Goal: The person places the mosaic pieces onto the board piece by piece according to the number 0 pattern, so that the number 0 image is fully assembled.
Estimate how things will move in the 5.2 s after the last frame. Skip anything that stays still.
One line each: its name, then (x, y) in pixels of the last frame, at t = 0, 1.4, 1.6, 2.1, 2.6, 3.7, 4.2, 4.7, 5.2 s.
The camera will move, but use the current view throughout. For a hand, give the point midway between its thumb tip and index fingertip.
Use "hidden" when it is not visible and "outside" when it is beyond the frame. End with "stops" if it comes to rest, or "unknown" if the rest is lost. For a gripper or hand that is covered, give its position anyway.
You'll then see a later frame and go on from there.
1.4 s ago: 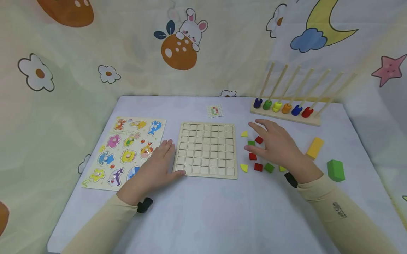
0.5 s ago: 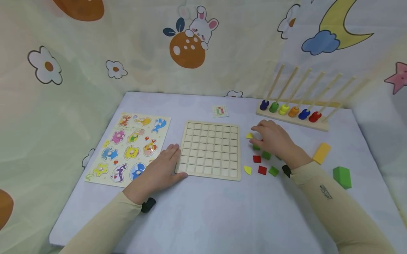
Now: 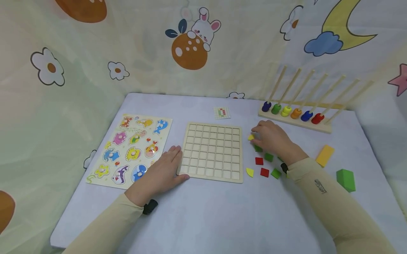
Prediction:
yellow quarter-circle mosaic piece: (251, 138) (250, 138) (248, 137) (240, 134) (232, 132) (210, 131) (207, 132) stops
right hand: (254, 138) (254, 139) (252, 139) (243, 136) (235, 134) (213, 134) (210, 135) stops

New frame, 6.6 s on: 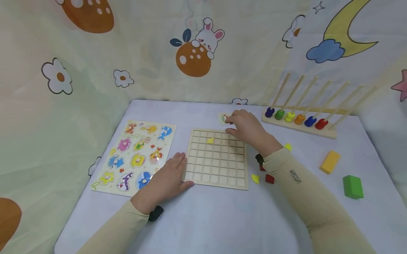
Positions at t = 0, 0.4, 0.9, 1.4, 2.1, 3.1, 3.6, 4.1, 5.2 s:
yellow quarter-circle mosaic piece: (288, 147) (288, 147) (288, 147) (288, 147) (288, 147) (288, 145) (287, 145) (285, 143) (267, 139)
right hand: (227, 128) (241, 126) (262, 127) (278, 130) (288, 140) (289, 148) (289, 147) (287, 145) (268, 141)

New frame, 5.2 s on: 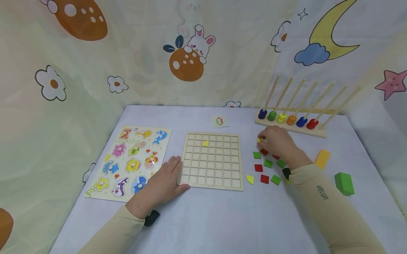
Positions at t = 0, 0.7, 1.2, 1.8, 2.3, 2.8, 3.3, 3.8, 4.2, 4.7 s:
yellow quarter-circle mosaic piece: (259, 140) (243, 137) (231, 137) (222, 140) (219, 143) stops
right hand: (261, 142) (244, 139) (231, 140) (221, 142) (219, 147) (219, 147) (220, 147) (224, 139) (242, 132) (258, 135)

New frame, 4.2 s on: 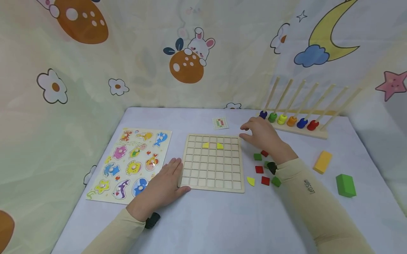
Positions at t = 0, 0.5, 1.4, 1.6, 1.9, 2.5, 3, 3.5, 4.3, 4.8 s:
red square mosaic piece: (265, 153) (265, 153) (265, 153) (265, 153) (266, 152) (265, 150) (259, 148) (251, 147) (231, 144) (221, 144)
right hand: (242, 134) (258, 136) (268, 151) (268, 155) (269, 156) (268, 153) (262, 151) (253, 149) (233, 147) (223, 146)

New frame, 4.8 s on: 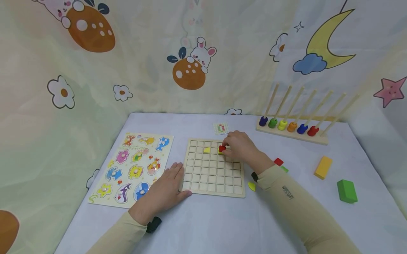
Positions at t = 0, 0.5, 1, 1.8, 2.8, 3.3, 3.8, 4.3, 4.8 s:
red square mosaic piece: (222, 148) (216, 149) stops
right hand: (224, 151) (218, 151) (216, 152) (216, 152) (225, 148) (243, 144) (264, 145) (276, 154) (279, 162)

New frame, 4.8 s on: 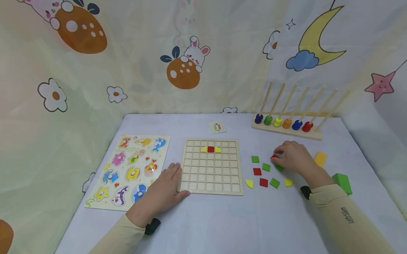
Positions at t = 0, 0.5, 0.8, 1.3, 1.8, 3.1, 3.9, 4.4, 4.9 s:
red square mosaic piece: (275, 157) (275, 157) (273, 156) (262, 150) (248, 150) (221, 153) (218, 155) stops
right hand: (275, 158) (277, 160) (275, 158) (264, 153) (250, 153) (222, 156) stops

